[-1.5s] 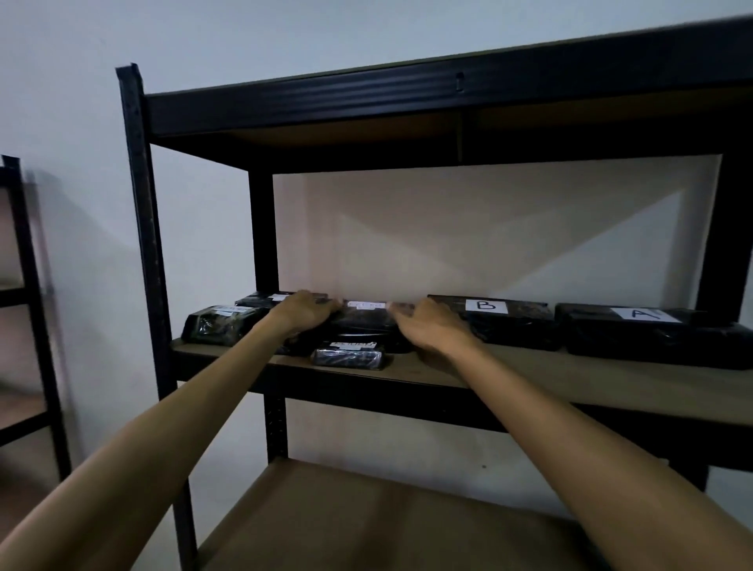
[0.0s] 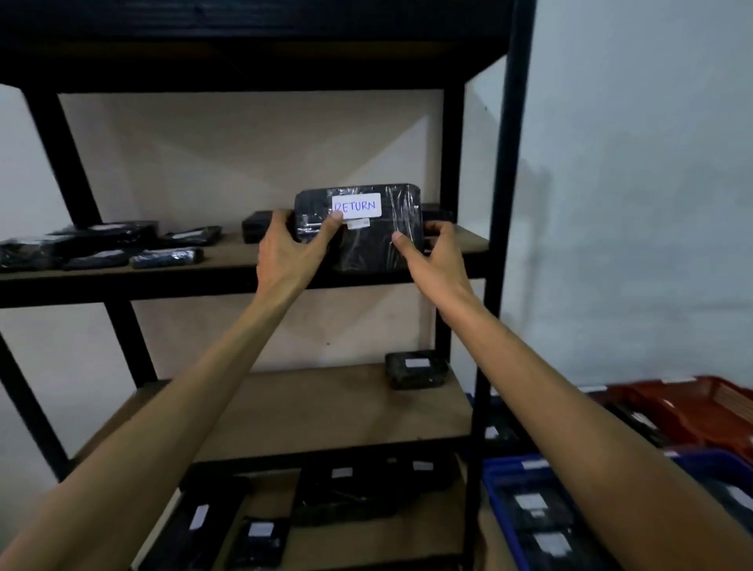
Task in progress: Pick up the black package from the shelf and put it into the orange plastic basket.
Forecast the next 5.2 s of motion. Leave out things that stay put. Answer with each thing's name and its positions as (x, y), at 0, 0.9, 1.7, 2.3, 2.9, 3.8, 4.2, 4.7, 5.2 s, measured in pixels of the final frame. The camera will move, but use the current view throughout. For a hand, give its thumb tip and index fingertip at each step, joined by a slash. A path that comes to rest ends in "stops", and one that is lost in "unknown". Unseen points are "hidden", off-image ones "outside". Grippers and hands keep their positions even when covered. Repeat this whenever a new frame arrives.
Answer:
large black RETURN package: (358, 227) (721, 425) outside outside outside hidden hidden hidden hidden
left hand: (340, 212)/(309, 216) (662, 392)/(630, 382) outside/(734, 413) outside outside/(748, 431) (596, 319)/(572, 309) (454, 286)/(433, 272) (234, 246)/(213, 243) (127, 234)/(128, 243)
right hand: (394, 233)/(419, 226) outside outside outside outside (615, 316)/(606, 311) (504, 274)/(492, 270) (298, 232)/(300, 235) (167, 248)/(189, 238)

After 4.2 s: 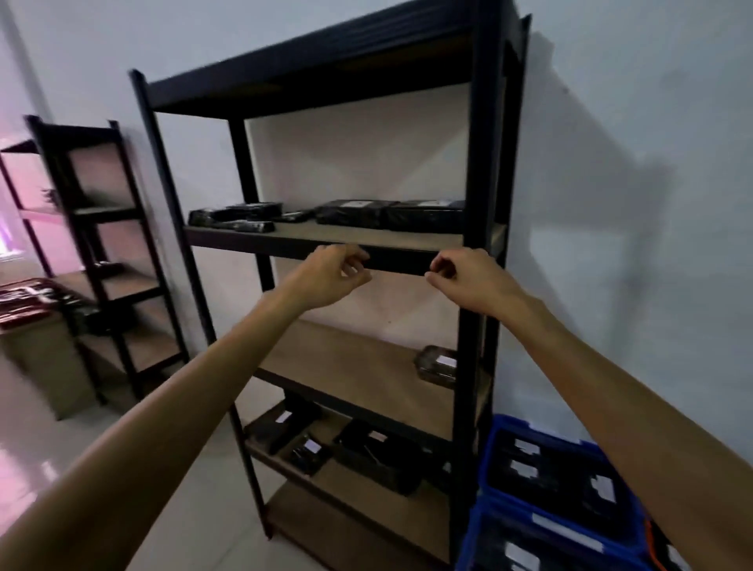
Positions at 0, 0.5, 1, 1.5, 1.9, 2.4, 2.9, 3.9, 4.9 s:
small narrow black RETURN package: (245, 225) (245, 225) (243, 215) (235, 196) (238, 197) (250, 191) (297, 193) outside outside
left hand: (371, 276)/(366, 262) (265, 223)/(260, 220) (235, 210)/(237, 216) (257, 197)/(263, 200) (262, 200)/(267, 197) (261, 203)/(268, 197) (319, 221)/(333, 212) outside outside
right hand: (425, 275)/(429, 271) (306, 218)/(313, 220) (246, 221)/(274, 217) (270, 214)/(275, 195) (277, 215)/(281, 195) (285, 207)/(298, 192) (346, 213)/(366, 194) outside outside

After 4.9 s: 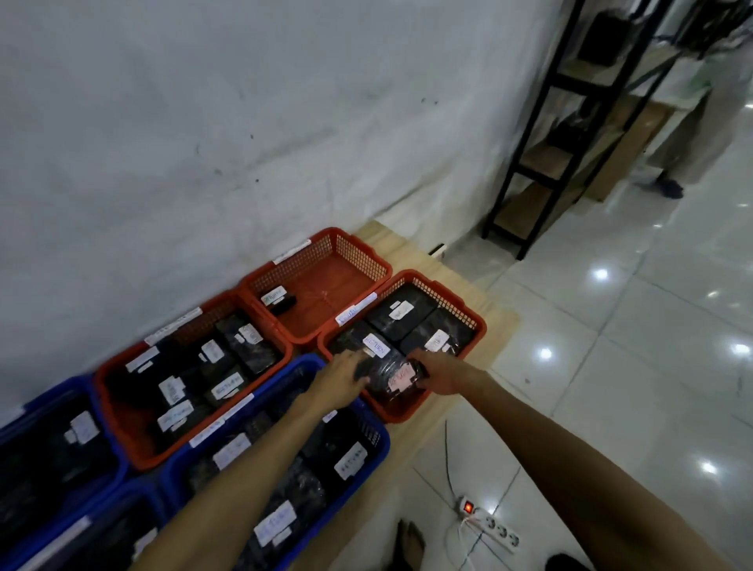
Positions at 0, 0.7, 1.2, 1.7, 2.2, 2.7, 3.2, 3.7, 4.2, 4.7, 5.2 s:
small narrow black RETURN package: (398, 377) (400, 386) (404, 385) (405, 395) hidden hidden hidden hidden hidden hidden hidden
left hand: (367, 379)/(365, 357) (375, 378)/(360, 353) (374, 376)/(362, 352) (269, 364)/(259, 350) outside unknown
right hand: (422, 384)/(410, 359) (418, 394)/(403, 366) (411, 375)/(405, 367) (310, 331)/(309, 325) outside unknown

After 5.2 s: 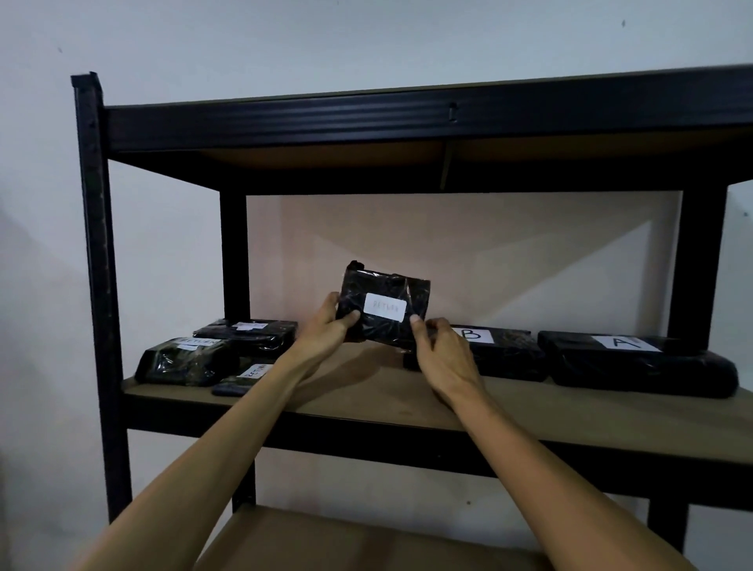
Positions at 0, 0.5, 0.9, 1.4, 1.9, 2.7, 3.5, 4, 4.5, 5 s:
flat black pouch with white label: (384, 306) (383, 312) (351, 324) (340, 352) (337, 352) (337, 352) (337, 352) (337, 352) (337, 352) hidden
wide black RETURN package: (247, 336) (247, 336) (247, 336) (247, 336) (259, 336) (269, 285) (327, 321) (397, 325) (602, 370) outside
left hand: (355, 313)/(356, 306) (348, 313)/(355, 307) (296, 306)/(282, 297) (260, 318)/(244, 310) (254, 327)/(210, 324) (260, 289)/(220, 267) (280, 310)/(266, 307) (329, 318)/(320, 316) (504, 389)/(473, 381) outside
right hand: (414, 315)/(425, 324) (414, 320)/(418, 334) (382, 318)/(389, 330) (365, 334)/(382, 342) (338, 323)/(351, 322) (321, 308)/(340, 302) (366, 332)/(370, 311) (437, 328)/(445, 315) (694, 383)/(681, 369) unknown

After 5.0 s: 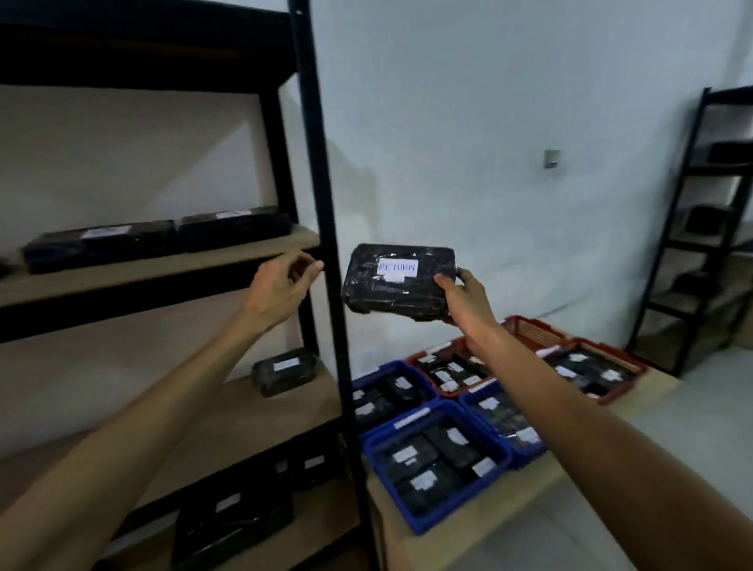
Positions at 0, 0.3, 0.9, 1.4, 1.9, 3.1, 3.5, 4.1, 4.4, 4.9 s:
wide black RETURN package: (399, 280) (482, 314) (545, 299) (548, 288) (535, 302) (516, 327) (519, 320) (538, 295) hidden hidden
left hand: (320, 266)/(314, 269) (431, 293)/(422, 290) (511, 288)/(509, 300) (521, 284)/(521, 292) (506, 310)/(507, 309) (507, 342)/(495, 341) (507, 335)/(495, 334) (478, 281)/(464, 278) (439, 266)/(423, 265) (330, 271)/(305, 270)
right hand: (439, 276)/(440, 271) (517, 315)/(517, 309) (573, 302)/(573, 301) (564, 291)/(564, 292) (548, 309)/(547, 309) (526, 339)/(517, 325) (524, 331)/(517, 324) (486, 278)/(477, 277) (450, 260)/(441, 261) (363, 253)/(347, 254)

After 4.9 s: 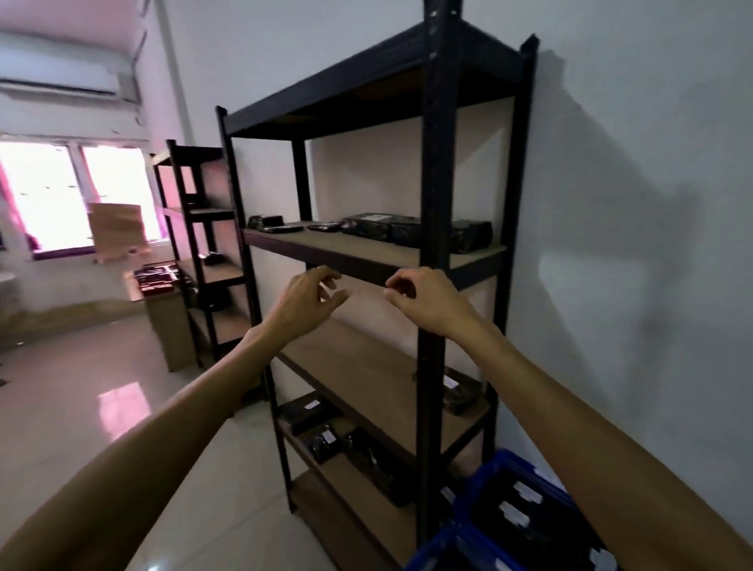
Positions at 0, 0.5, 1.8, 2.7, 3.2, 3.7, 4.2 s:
boxy greenish-black RETURN package: (265, 221) (265, 221) (265, 220) (261, 198) (280, 205) (306, 220) (387, 346)
left hand: (350, 291)/(341, 280) (276, 250)/(271, 244) (275, 222)/(266, 217) (267, 211)/(255, 180) (269, 223)/(273, 195) (290, 234)/(306, 223) (338, 322)/(365, 310)
right hand: (384, 290)/(386, 284) (304, 232)/(308, 233) (293, 221)/(300, 217) (270, 198)/(279, 197) (287, 197)/(300, 192) (314, 208)/(325, 209) (394, 334)/(419, 337)

